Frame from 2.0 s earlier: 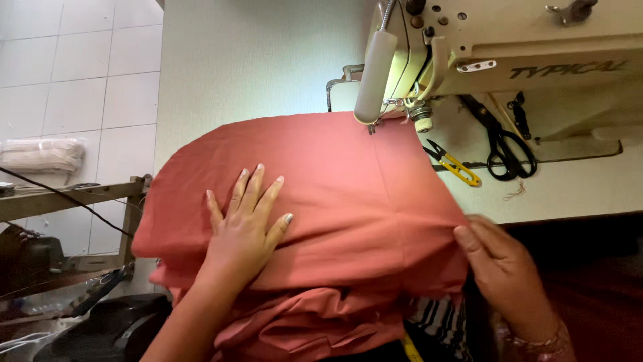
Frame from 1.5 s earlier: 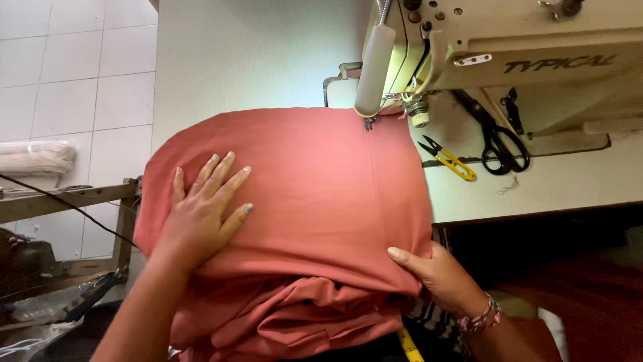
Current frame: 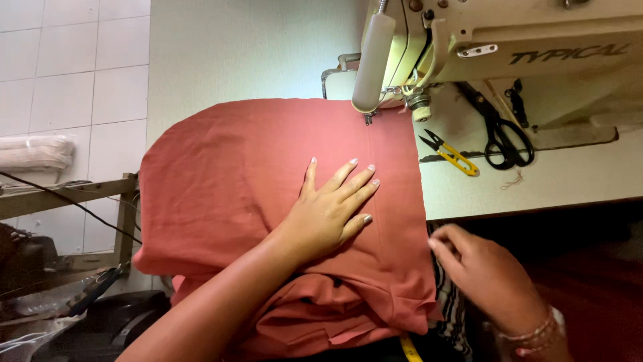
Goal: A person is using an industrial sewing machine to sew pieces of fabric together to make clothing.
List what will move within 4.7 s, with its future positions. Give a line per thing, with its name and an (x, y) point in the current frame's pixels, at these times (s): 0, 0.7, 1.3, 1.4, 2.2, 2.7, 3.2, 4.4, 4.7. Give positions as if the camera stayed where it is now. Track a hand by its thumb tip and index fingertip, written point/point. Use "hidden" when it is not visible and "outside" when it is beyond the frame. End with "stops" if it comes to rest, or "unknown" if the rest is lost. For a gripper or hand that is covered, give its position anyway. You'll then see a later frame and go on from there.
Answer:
salmon-pink fabric garment: (289, 209) (292, 199) (291, 196) (291, 193) (291, 184) (291, 184) (292, 177) (287, 181) (288, 181)
left hand: (368, 217)/(376, 183) (370, 215)/(379, 182) (366, 203)/(375, 174) (366, 199)/(374, 169) (366, 188)/(377, 161) (366, 197)/(376, 165) (363, 178)/(371, 148) (378, 227)/(379, 189) (371, 238)/(370, 194)
right hand: (424, 251)/(432, 252) (384, 190)/(379, 165) (384, 181)/(376, 158) (384, 175)/(376, 154) (382, 164)/(377, 147) (385, 170)/(378, 150) (385, 152)/(375, 134) (410, 203)/(428, 202) (391, 214)/(399, 199)

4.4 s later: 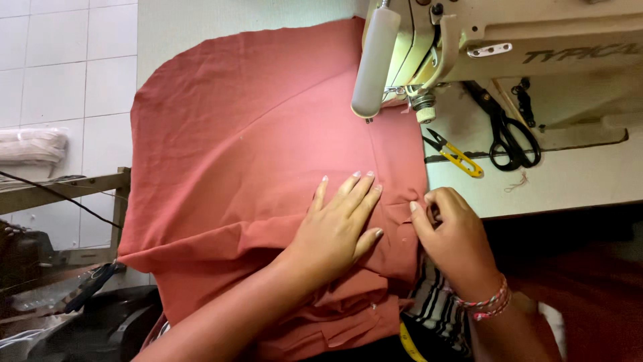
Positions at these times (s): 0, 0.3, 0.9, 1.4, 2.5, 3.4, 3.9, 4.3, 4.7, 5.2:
salmon-pink fabric garment: (283, 183) (283, 183) (283, 184) (284, 183) (284, 176) (282, 164) (283, 170) (284, 175) (281, 178) (277, 176)
left hand: (377, 231)/(379, 192) (370, 243)/(370, 197) (371, 255)/(381, 211) (372, 255)/(382, 209) (368, 235)/(377, 185) (363, 183)/(368, 145) (334, 203)/(337, 165) (180, 235)/(132, 205) (154, 234)/(119, 217) (85, 151)/(59, 125)
right hand: (411, 206)/(430, 205) (391, 219)/(400, 203) (419, 233)/(407, 213) (397, 213)/(390, 198) (395, 202)/(382, 182) (389, 155)/(379, 143) (412, 180)/(407, 169) (421, 222)/(421, 213) (398, 254)/(431, 213) (437, 243)/(436, 246)

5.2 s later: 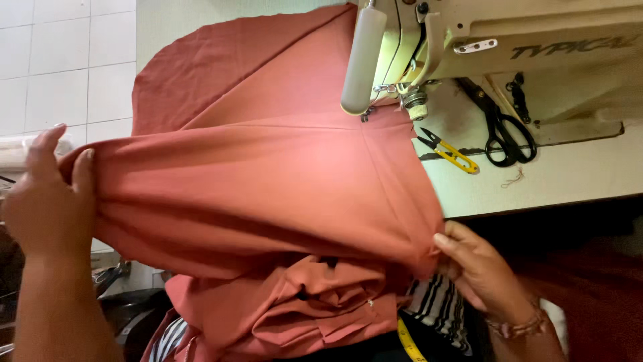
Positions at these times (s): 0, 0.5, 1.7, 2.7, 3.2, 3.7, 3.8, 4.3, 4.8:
left hand: (84, 155)/(58, 131) (333, 171)/(331, 130) (378, 207)/(378, 163) (363, 186)/(372, 148) (361, 195)/(374, 161) (358, 184)/(369, 151) (352, 190)/(360, 158) (191, 232)/(159, 198) (144, 232)/(127, 222)
right hand: (433, 240)/(432, 244) (409, 244)/(398, 232) (396, 173)/(379, 152) (387, 161)/(375, 141) (387, 174)/(374, 155) (387, 164)/(373, 146) (392, 175)/(383, 158) (385, 241)/(404, 251) (420, 219)/(427, 205)

